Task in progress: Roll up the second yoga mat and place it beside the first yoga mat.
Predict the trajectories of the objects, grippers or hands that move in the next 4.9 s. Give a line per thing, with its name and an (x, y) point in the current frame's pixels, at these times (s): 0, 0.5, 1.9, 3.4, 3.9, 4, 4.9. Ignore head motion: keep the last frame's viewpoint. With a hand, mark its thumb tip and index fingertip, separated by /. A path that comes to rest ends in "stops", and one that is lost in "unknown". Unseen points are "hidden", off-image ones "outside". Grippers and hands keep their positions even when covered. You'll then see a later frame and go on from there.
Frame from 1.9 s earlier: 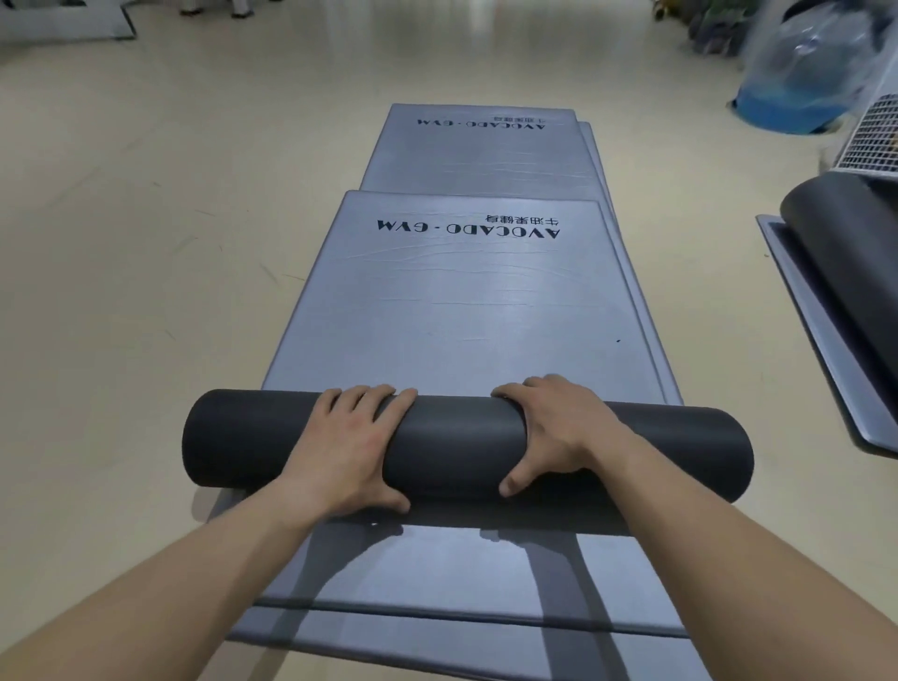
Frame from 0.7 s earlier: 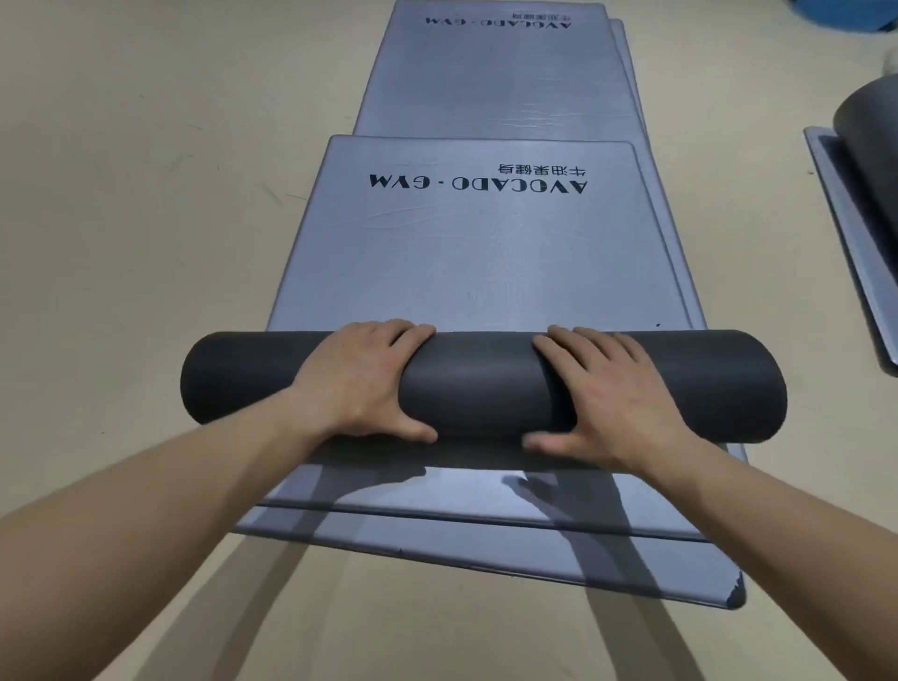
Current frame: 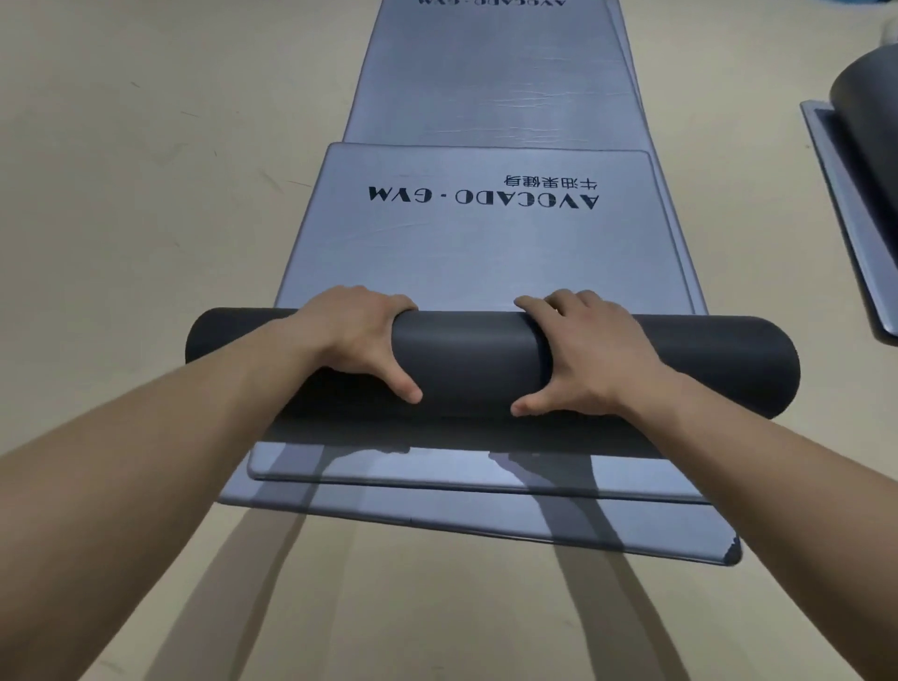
grey and black yoga mat: (474, 351) (468, 317) (482, 312) (491, 355) (497, 314) (495, 303) (525, 359)
left hand: (426, 401)/(418, 322) (421, 378)/(405, 271) (421, 380)/(406, 270) (452, 409)/(431, 302) (452, 322)/(413, 268) (452, 295)/(415, 259) (492, 330)/(431, 360)
right hand: (508, 417)/(517, 298) (497, 370)/(518, 263) (513, 371)/(513, 271) (528, 405)/(517, 298) (542, 291)/(560, 268) (537, 266)/(552, 259) (570, 304)/(621, 269)

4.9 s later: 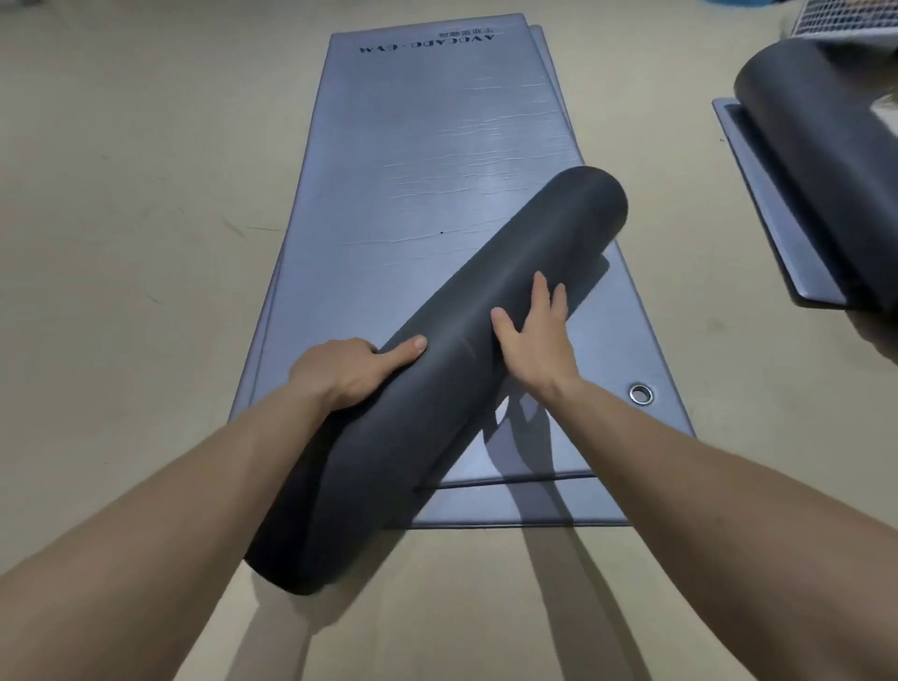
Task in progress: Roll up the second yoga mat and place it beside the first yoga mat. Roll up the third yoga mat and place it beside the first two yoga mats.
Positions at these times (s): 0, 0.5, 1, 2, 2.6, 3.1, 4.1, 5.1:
grey and black yoga mat: (449, 358) (494, 357) (624, 308) (733, 171) (763, 162) (742, 171) stops
grey and black yoga mat: (421, 204) (421, 204) (421, 204) (421, 204) (421, 204) (421, 204) (441, 225) (445, 245)
left hand: (426, 338)/(385, 374) (513, 398)/(463, 406) (680, 323)/(622, 336) (792, 152)/(727, 196) (660, 228)/(632, 212) (473, 427)/(456, 349) (388, 415)/(399, 402) (388, 414)/(384, 358)
right hand: (496, 307)/(539, 272) (500, 376)/(537, 341) (670, 307)/(659, 312) (754, 210)/(802, 164) (726, 219)/(743, 197) (493, 415)/(496, 352) (491, 399)/(515, 412) (492, 400)/(492, 337)

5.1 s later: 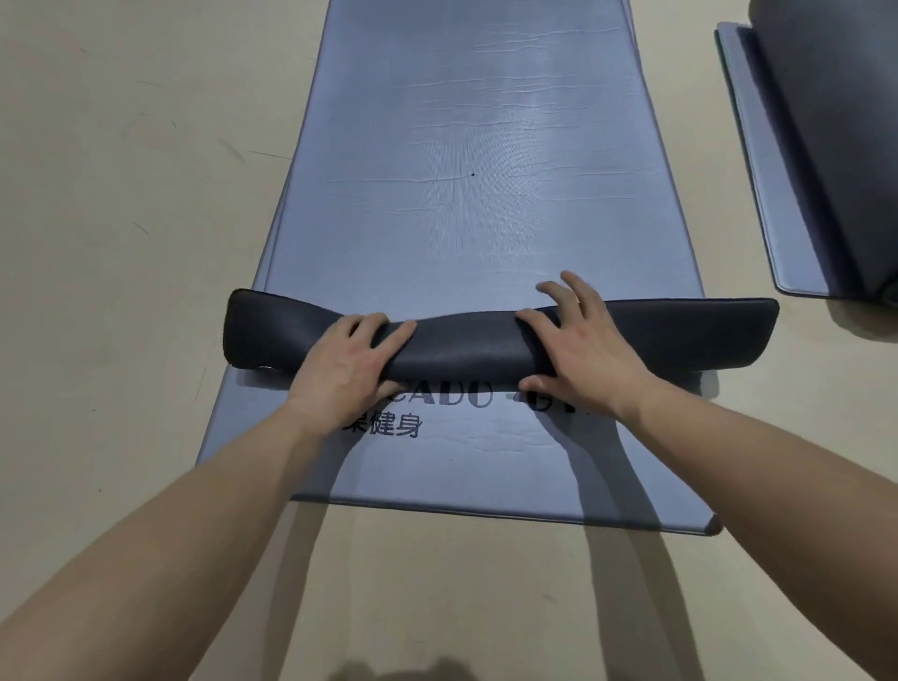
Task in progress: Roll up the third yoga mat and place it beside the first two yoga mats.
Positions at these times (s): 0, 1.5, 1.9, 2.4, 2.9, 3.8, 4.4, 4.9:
grey and black yoga mat: (474, 190) (475, 202) (473, 220) (476, 229) (478, 225) (477, 260) (487, 256) (494, 277)
left hand: (401, 385)/(399, 321) (440, 343)/(410, 284) (430, 365)/(411, 315) (432, 331)/(409, 282) (438, 351)/(420, 243) (421, 366)/(426, 284) (441, 337)/(436, 271) (467, 367)/(460, 267)
right hand: (519, 381)/(525, 309) (530, 365)/(549, 283) (549, 356)/(536, 314) (546, 359)/(537, 305) (543, 351)/(534, 255) (524, 377)/(534, 282) (530, 332)/(528, 264) (529, 360)/(523, 271)

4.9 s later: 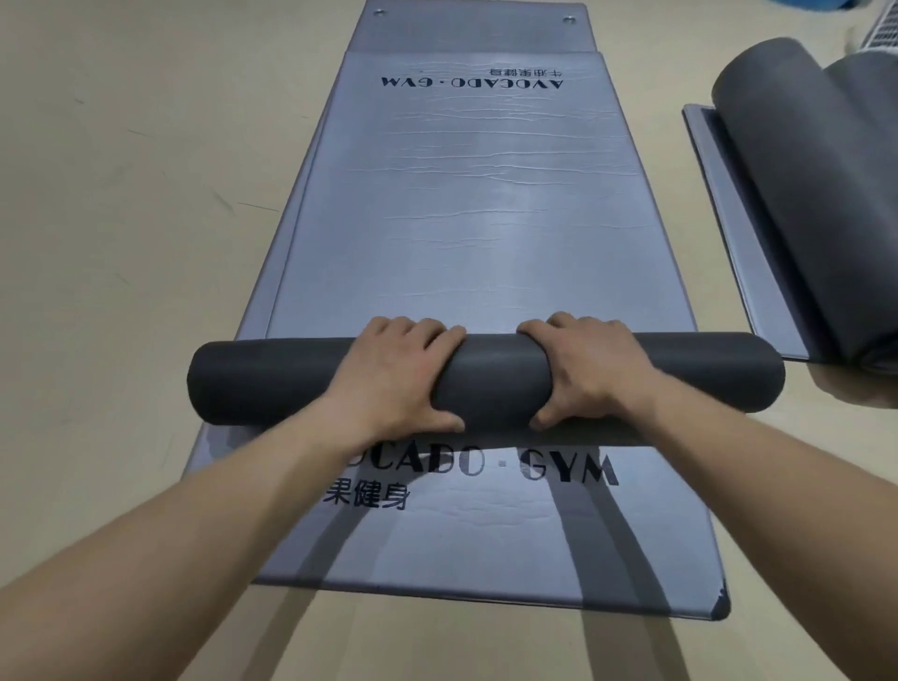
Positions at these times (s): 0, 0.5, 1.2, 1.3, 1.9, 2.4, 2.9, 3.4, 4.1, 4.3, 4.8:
grey and black yoga mat: (484, 330) (490, 316) (489, 323) (487, 328) (493, 350) (503, 359) (504, 352) (498, 335) (485, 334) (486, 323) (491, 365)
left hand: (460, 433)/(453, 327) (446, 404)/(441, 306) (444, 415)/(436, 301) (437, 403)/(437, 303) (456, 415)/(462, 320) (464, 427)/(453, 339) (464, 437)/(463, 317) (454, 399)/(436, 308) (447, 398)/(429, 287) (438, 399)/(430, 275) (439, 418)/(444, 308)
right hand: (524, 426)/(517, 333) (544, 398)/(528, 300) (529, 400)/(518, 297) (534, 409)/(524, 298) (551, 433)/(544, 327) (556, 420)/(532, 351) (545, 425)/(534, 303) (539, 399)/(525, 307) (546, 426)/(536, 302) (552, 391)/(534, 281) (548, 444)/(532, 318)

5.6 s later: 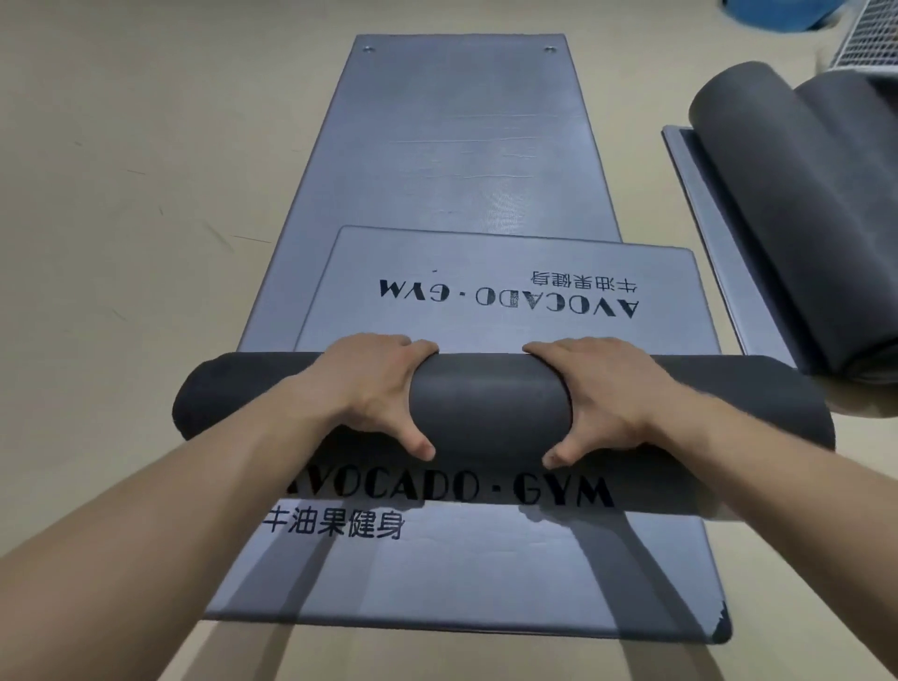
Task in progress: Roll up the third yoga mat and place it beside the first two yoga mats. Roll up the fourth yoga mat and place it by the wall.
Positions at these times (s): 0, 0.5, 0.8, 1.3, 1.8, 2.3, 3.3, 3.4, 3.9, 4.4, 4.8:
grey and black yoga mat: (491, 400) (493, 367) (498, 344) (497, 372) (491, 315) (492, 355) (662, 371) (684, 369) (754, 288) (768, 218) (776, 212)
left hand: (435, 458)/(433, 361) (460, 420)/(448, 308) (463, 402)/(454, 290) (456, 402)/(451, 302) (446, 368)/(443, 262) (441, 382)/(438, 315) (679, 406)/(601, 365) (700, 399)/(634, 366) (774, 343)/(685, 306) (767, 269)/(699, 252) (666, 356)/(635, 322)
right hand: (539, 465)/(524, 346) (539, 449)/(534, 321) (529, 398)/(517, 288) (553, 454)/(537, 320) (531, 367)/(522, 260) (548, 440)/(537, 305) (686, 368)/(695, 337) (700, 396)/(702, 369) (757, 373)/(772, 325) (776, 298)/(807, 263) (746, 317)/(769, 272)

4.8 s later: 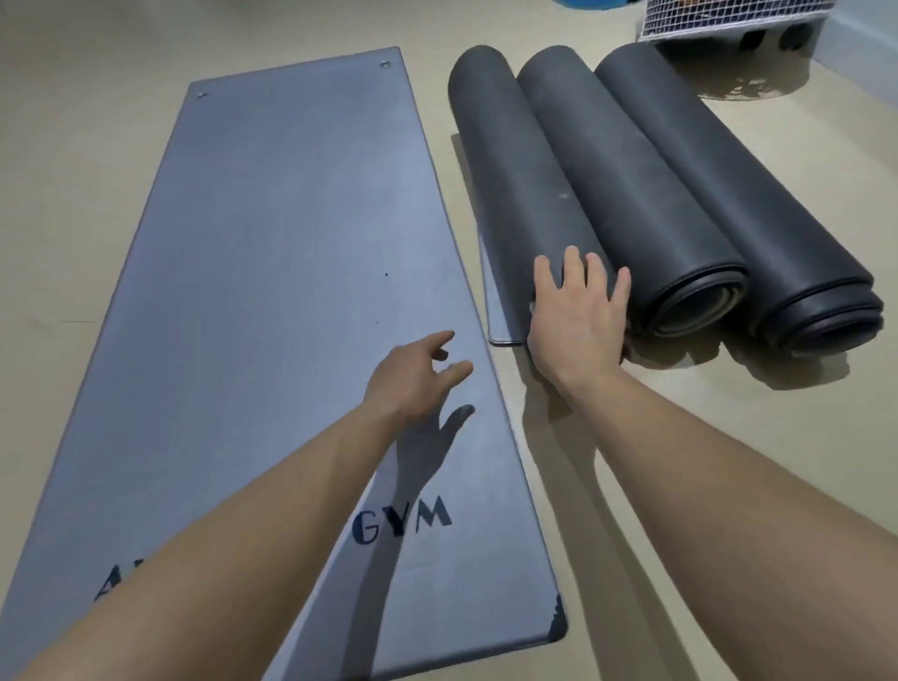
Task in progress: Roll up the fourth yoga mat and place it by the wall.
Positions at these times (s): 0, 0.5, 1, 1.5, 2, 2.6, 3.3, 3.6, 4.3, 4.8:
grey and black yoga mat: (530, 204) (521, 229) stops
grey and black yoga mat: (288, 302) (288, 302) (291, 297) (298, 281) (314, 310) (316, 314) (325, 304) (323, 301) (330, 316) (332, 305)
left hand: (470, 362)/(450, 330) outside/(247, 616) (195, 590)/(203, 590) (174, 523)/(181, 519) (199, 565)/(202, 517) (185, 565)/(173, 525) (202, 463)/(178, 474) (255, 527)/(214, 451) (205, 531)/(217, 461) (225, 505)/(196, 420)
right hand: (535, 308)/(548, 259) outside/(351, 595) (332, 645)/(340, 623) (355, 499)/(325, 501) (356, 586)/(363, 497) (303, 539)/(361, 482) (321, 528)/(335, 419) (302, 486)/(320, 399) (312, 504)/(344, 430) (336, 482)/(330, 408)

